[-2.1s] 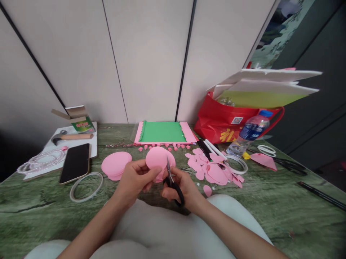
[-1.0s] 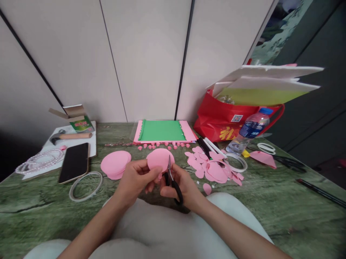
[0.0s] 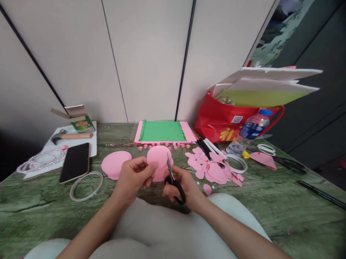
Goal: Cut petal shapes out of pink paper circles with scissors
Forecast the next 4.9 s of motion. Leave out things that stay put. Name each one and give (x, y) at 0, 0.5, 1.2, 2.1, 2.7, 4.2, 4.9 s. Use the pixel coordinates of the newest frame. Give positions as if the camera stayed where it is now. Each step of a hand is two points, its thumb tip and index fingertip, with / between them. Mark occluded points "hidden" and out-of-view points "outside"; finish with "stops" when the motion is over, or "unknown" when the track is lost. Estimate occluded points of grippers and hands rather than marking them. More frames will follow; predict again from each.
right hand: (160, 190)/(165, 179) (158, 195)/(163, 183) (158, 198)/(164, 178) (159, 194)/(164, 183) (157, 201)/(161, 183) (157, 194)/(163, 186) (158, 201)/(162, 182)

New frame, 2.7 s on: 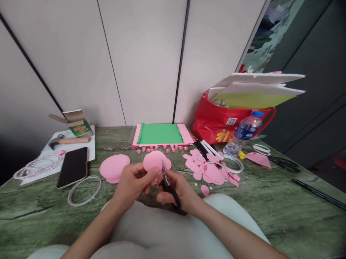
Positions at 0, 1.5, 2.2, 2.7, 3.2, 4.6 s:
left hand: (160, 170)/(155, 179) (155, 162)/(152, 173) (159, 171)/(155, 178) (158, 169)/(152, 176) (154, 164)/(150, 171) (157, 167)/(150, 174)
right hand: (155, 203)/(159, 185) (155, 196)/(161, 188) (156, 202)/(160, 183) (155, 199)/(162, 185) stops

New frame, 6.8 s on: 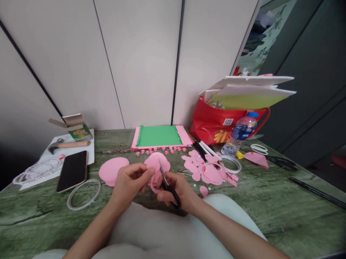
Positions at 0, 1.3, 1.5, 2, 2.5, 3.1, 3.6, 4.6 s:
black-handled scissors: (166, 185) (169, 181) (177, 173) (194, 156) (168, 175) (165, 177) (184, 162) (176, 166)
pink paper circle, spiral-cut: (155, 171) (156, 181) (158, 189) (158, 189) (158, 189) (158, 190) (164, 157) (213, 173)
pink paper circle: hidden hidden hidden (114, 169) (119, 169) (120, 169) (121, 168) (156, 157)
left hand: (155, 170)/(151, 179) (150, 164)/(148, 174) (152, 166)/(150, 176) (130, 165)/(128, 160) (120, 174)/(119, 170) (119, 174)/(119, 169) (114, 169)/(116, 169) (152, 164)/(149, 166)
right hand: (154, 198)/(159, 188) (156, 185)/(158, 181) (166, 168)/(167, 169) (189, 153)/(191, 149) (161, 186)/(166, 177) (164, 191)/(165, 183) (173, 161)/(173, 160) (163, 168)/(167, 162)

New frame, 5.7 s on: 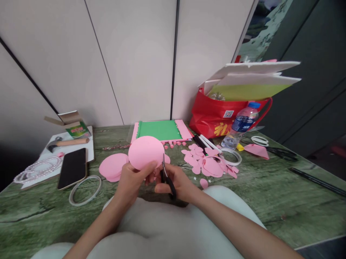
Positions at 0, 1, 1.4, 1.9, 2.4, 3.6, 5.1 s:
pink paper circle: (146, 153) (146, 154) (149, 156) (148, 154) (148, 152) (149, 153) (153, 153)

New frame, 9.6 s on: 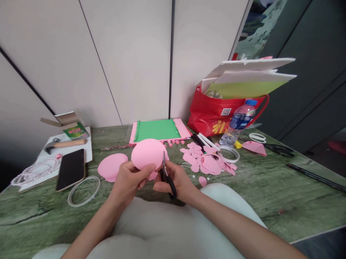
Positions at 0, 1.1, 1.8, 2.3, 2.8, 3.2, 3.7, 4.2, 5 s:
left hand: (156, 166)/(149, 176) (151, 161)/(147, 171) (156, 168)/(149, 177) (154, 166)/(149, 174) (152, 163)/(147, 170) (153, 163)/(146, 175) (156, 167)/(147, 178) (155, 166)/(146, 176) (149, 159)/(146, 167)

